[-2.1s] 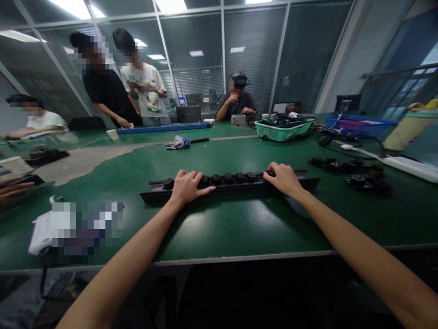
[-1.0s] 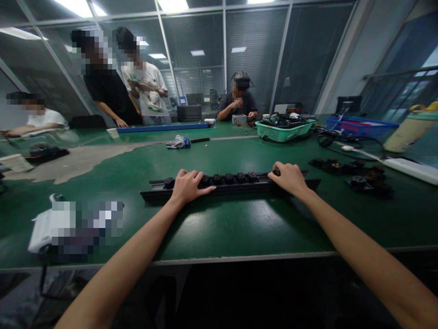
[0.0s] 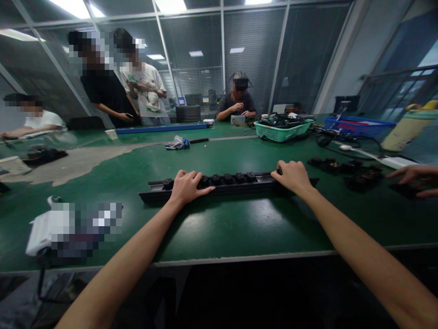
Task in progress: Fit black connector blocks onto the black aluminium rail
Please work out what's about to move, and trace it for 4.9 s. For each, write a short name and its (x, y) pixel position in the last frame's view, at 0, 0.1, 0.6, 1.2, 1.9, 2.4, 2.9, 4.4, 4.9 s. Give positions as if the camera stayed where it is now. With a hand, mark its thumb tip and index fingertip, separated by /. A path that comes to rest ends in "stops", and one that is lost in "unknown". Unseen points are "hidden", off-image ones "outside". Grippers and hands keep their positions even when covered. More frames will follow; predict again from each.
black connector block: (281, 171) (281, 171) (281, 171) (284, 171) (284, 171) (286, 172) (288, 172) (295, 170) (297, 170)
right hand: (273, 171)/(280, 171) (274, 171)/(280, 171) (274, 171)/(282, 172) (277, 171)/(284, 171) (277, 172)/(284, 171) (277, 172)/(285, 174) (279, 172)/(285, 174) (287, 170)/(295, 172) (289, 170)/(297, 172)

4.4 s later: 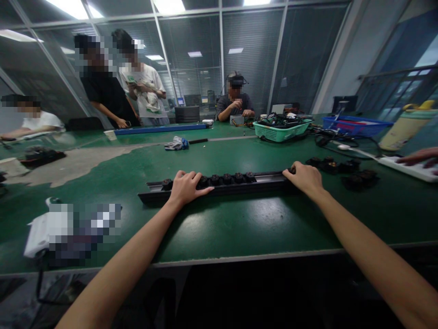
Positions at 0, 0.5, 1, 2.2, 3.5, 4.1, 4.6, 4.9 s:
black connector block: (293, 170) (295, 169) (296, 169) (302, 169) (311, 168) (327, 170) (332, 174) (336, 178)
right hand: (285, 170)/(293, 172) (288, 170)/(296, 172) (289, 170)/(296, 171) (294, 169)/(302, 170) (303, 168)/(312, 169) (320, 173)/(328, 171) (323, 162)/(328, 160) (261, 180)/(259, 175)

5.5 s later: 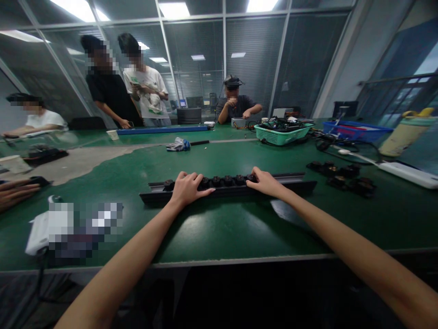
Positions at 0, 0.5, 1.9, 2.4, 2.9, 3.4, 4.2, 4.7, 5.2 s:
black connector block: (252, 178) (253, 178) (258, 177) (260, 176) (262, 176) (264, 176) (266, 175) (268, 175) (270, 175)
right hand: (247, 182)/(252, 179) (247, 179)/(251, 177) (252, 179)/(256, 177) (254, 179)/(258, 176) (255, 179)/(259, 177) (256, 179)/(260, 176) (259, 180)/(265, 176) stops

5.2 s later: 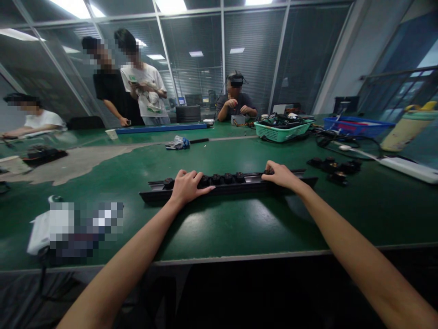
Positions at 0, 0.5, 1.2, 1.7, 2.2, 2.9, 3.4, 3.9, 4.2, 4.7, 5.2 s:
black connector block: (269, 172) (269, 172) (271, 172) (273, 172) (277, 171) (280, 171) (283, 171) (285, 170) (286, 171) (290, 171) (295, 170)
right hand: (262, 176)/(267, 173) (263, 176)/(267, 173) (265, 176)/(268, 173) (266, 175)/(269, 174) (270, 175)/(272, 173) (273, 175)/(275, 173) (275, 175)/(278, 173) (278, 174)/(281, 172) (280, 175)/(283, 172) (283, 175)/(287, 171) (286, 174)/(292, 172)

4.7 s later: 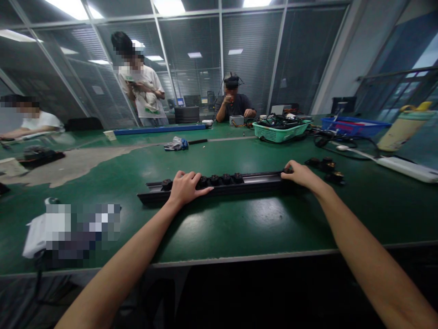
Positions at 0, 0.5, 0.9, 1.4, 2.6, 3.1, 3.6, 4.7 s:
black connector block: (288, 171) (294, 170) (295, 170) (300, 169) (315, 168) (321, 168) hidden (331, 174)
right hand: (281, 175)/(286, 171) (284, 175)/(291, 172) (288, 174)/(294, 172) (292, 173)/(298, 171) (307, 171)/(313, 170) (315, 170)/(322, 170) unknown

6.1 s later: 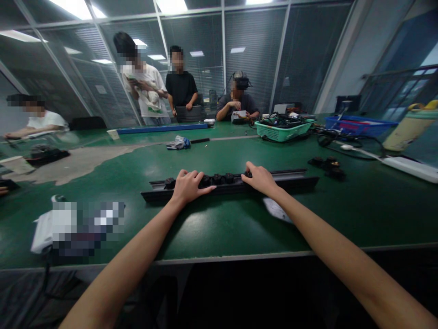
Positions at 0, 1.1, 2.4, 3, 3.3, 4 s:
black connector block: (248, 175) (253, 173) (256, 174) (260, 173) (260, 173) (265, 172)
right hand: (243, 175)/(247, 173) (247, 176)/(251, 172) (249, 176)/(253, 172) (253, 176)/(257, 172) (254, 176)/(258, 172) (258, 176)/(262, 172)

